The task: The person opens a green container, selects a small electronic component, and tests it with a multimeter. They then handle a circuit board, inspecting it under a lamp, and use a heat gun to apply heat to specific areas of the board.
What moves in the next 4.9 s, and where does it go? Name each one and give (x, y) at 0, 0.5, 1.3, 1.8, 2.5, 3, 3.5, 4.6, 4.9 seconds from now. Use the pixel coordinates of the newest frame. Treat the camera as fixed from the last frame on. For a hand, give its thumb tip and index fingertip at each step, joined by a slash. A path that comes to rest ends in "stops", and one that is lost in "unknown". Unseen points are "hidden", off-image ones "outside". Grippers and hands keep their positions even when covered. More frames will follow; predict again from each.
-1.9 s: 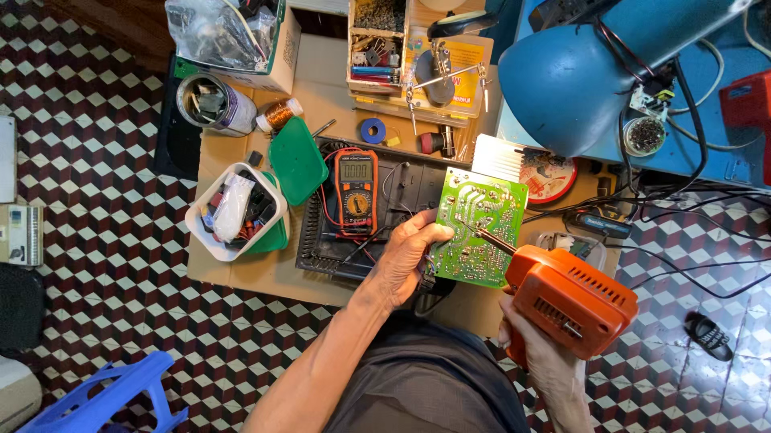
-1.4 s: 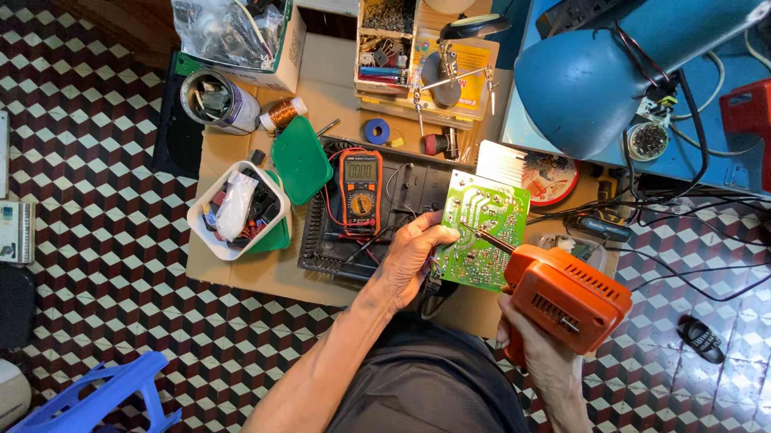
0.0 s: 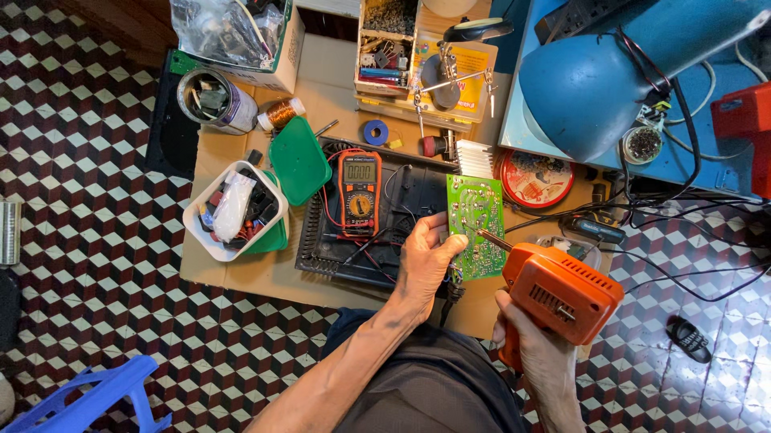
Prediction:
green circuit board with heat sink and cord: (476, 226) (475, 228) (478, 229) (490, 221) (497, 212) (494, 212) (493, 213) (461, 215) (464, 221)
orange soldering gun: (559, 296) (558, 298) (594, 309) (611, 316) (568, 299) (564, 292) (565, 293) (618, 302) (592, 286)
left hand: (462, 238)/(455, 216) (461, 238)/(454, 219) (454, 235)/(456, 220) (450, 217)/(462, 208) (462, 217)/(471, 198) (460, 219)/(469, 199) (460, 220)/(468, 200) (437, 222)/(443, 204) (435, 227)/(441, 206)
right hand: (502, 298)/(507, 293) (502, 300)/(508, 289) (533, 302)/(536, 290) (542, 304)/(546, 291) (517, 299)/(521, 278) (505, 291)/(521, 266) (506, 292)/(521, 266) (601, 318)/(638, 329) (571, 300)/(606, 302)

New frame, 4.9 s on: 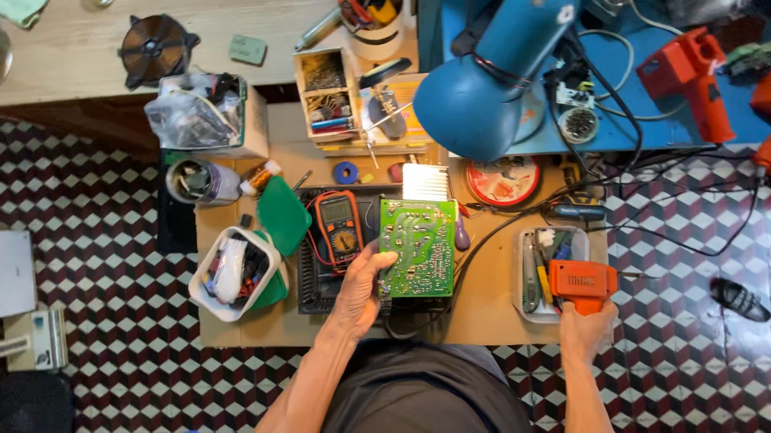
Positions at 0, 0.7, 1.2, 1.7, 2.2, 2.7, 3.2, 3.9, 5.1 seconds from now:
green circuit board with heat sink and cord: (418, 245) (410, 248) (411, 250) (413, 253) (416, 257) (415, 255) (416, 256) (415, 255) (434, 215)
left hand: (390, 256)/(396, 236) (382, 260)/(388, 242) (382, 261)/(388, 244) (384, 263)/(390, 245) (384, 267)/(390, 250) (385, 267)/(391, 249) (385, 267)/(389, 251) (384, 266)/(388, 250) (404, 226)/(413, 211)
right hand: (567, 302)/(602, 298) (589, 267)/(595, 268) (589, 269)/(593, 267) (578, 275)/(591, 266) (579, 275)/(595, 266) (579, 275)/(595, 266) (580, 275)/(596, 266) (580, 275)/(598, 267) (475, 226)/(465, 218)

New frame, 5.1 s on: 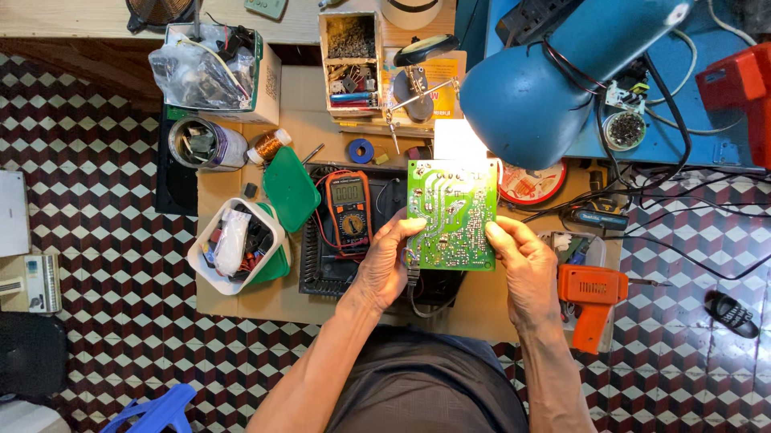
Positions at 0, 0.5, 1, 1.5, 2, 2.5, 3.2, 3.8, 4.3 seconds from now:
green circuit board with heat sink and cord: (452, 213) (449, 204) (458, 203) (460, 210) (446, 204) (430, 214) (474, 219) (477, 222) (481, 217)
left hand: (419, 223)/(428, 206) (417, 215)/(425, 195) (425, 216)/(434, 194) (427, 225)/(436, 202) (418, 222)/(425, 199) (423, 220)/(420, 208) (446, 204)/(443, 193) (463, 259)/(459, 234) (472, 251)/(474, 219)
right hand: (495, 228)/(483, 218) (488, 219)/(480, 209) (497, 219)/(491, 207) (501, 228)/(493, 214) (472, 280)/(477, 245) (457, 275)/(447, 242) (491, 258)/(487, 229) (484, 245)/(480, 221) (475, 236)/(473, 218)

